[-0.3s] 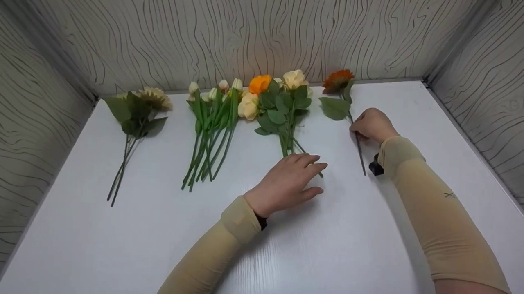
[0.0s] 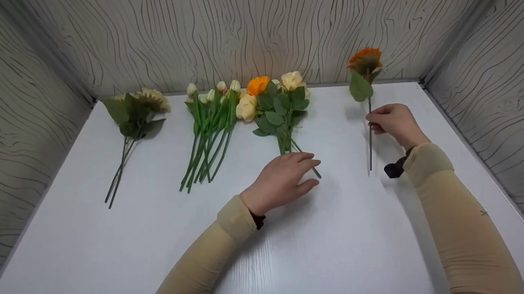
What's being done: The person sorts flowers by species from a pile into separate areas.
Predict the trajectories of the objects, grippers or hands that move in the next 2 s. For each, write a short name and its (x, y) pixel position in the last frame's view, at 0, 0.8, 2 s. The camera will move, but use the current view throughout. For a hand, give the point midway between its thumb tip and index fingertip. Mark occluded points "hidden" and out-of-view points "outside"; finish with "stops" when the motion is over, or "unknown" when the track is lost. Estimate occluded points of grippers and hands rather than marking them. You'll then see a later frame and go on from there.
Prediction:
orange sunflower: (367, 90) (331, 74) hidden
left hand: (324, 179) (320, 166) unknown
right hand: (371, 125) (324, 130) unknown

